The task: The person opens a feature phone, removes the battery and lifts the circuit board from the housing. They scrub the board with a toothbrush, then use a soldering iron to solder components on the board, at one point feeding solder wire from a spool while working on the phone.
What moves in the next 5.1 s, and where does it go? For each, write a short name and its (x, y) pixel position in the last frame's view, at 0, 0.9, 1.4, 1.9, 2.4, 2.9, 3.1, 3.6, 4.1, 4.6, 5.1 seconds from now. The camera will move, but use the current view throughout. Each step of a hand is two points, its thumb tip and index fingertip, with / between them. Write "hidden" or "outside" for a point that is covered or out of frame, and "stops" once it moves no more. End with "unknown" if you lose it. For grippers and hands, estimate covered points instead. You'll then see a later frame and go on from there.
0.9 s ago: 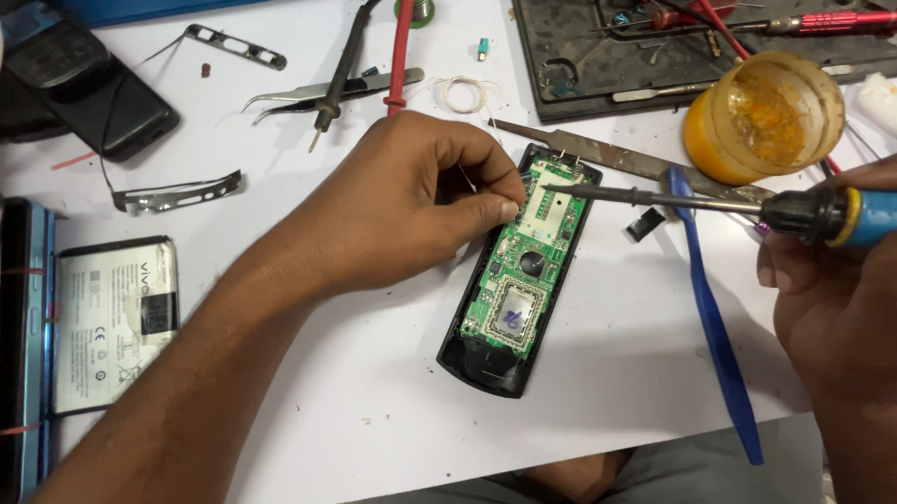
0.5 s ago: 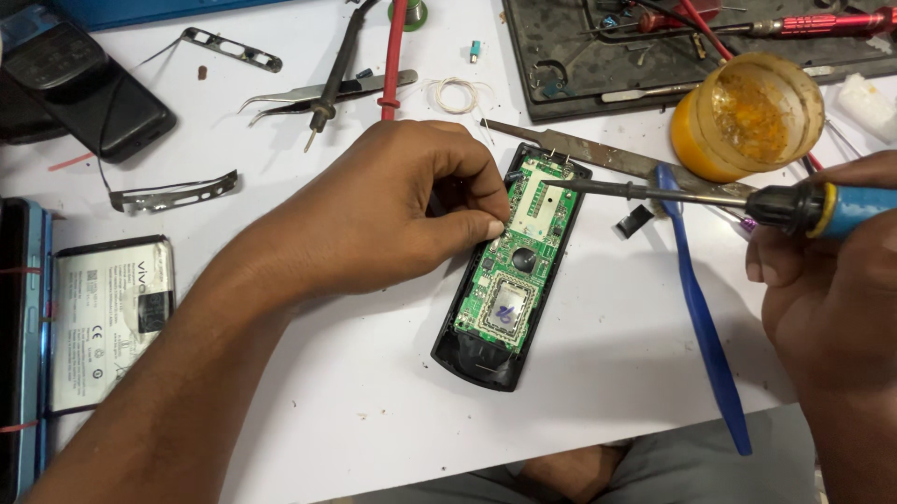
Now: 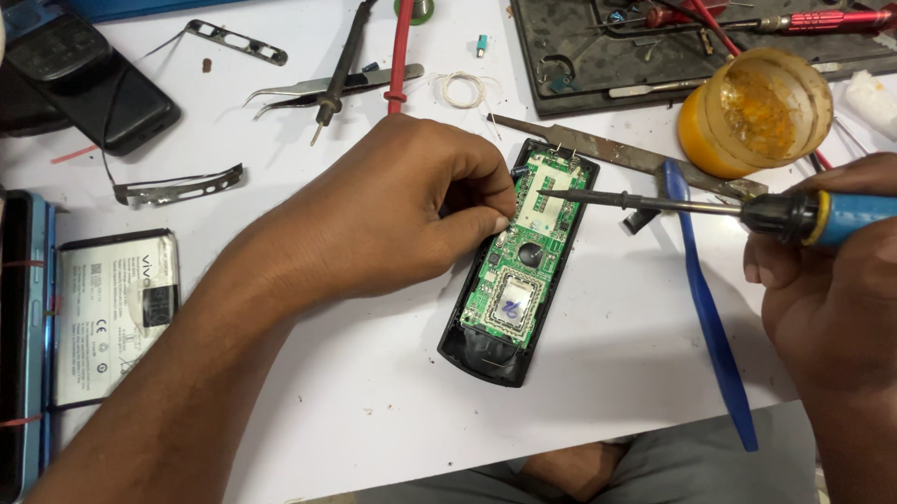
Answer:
blue-handled soldering iron: (768, 214) (747, 239) (723, 256) (712, 257) (709, 260) (719, 257) (713, 258) (714, 258) (706, 264) (706, 262) (725, 253)
left hand: (495, 222)/(497, 224) (480, 232)/(482, 235) stops
right hand: (848, 197)/(812, 198) (757, 237)/(786, 215) (827, 288)/(777, 235) (810, 292)/(767, 231) (805, 286)/(765, 235) (820, 280)/(779, 234) (812, 282)/(774, 236) (795, 266)/(768, 237) (788, 281)/(762, 241) (799, 276)/(770, 235) (811, 250)/(783, 224)

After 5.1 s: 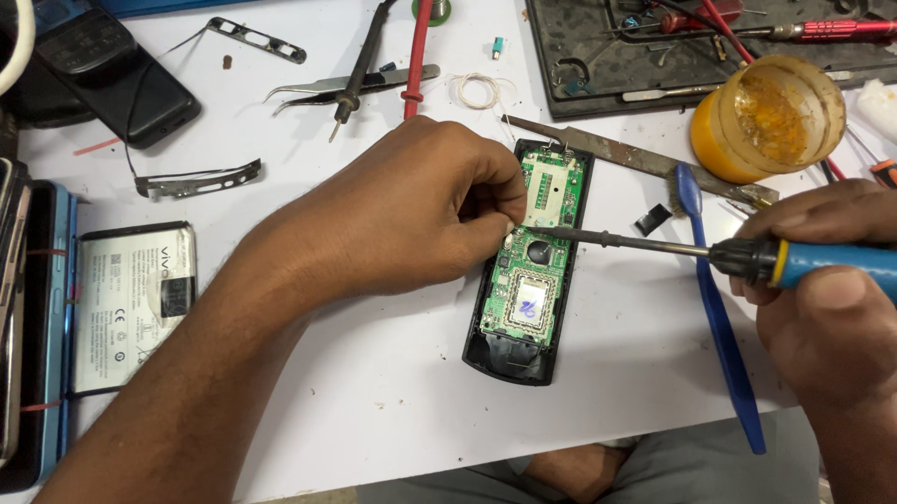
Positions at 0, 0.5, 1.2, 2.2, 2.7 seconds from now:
blue-handled soldering iron: (734, 258) (728, 251) (721, 251) (713, 277) (718, 262)
right hand: (821, 255)/(793, 230) (818, 262)/(788, 227) (809, 261)/(787, 229) (805, 289)/(775, 252) (820, 295)/(773, 233)

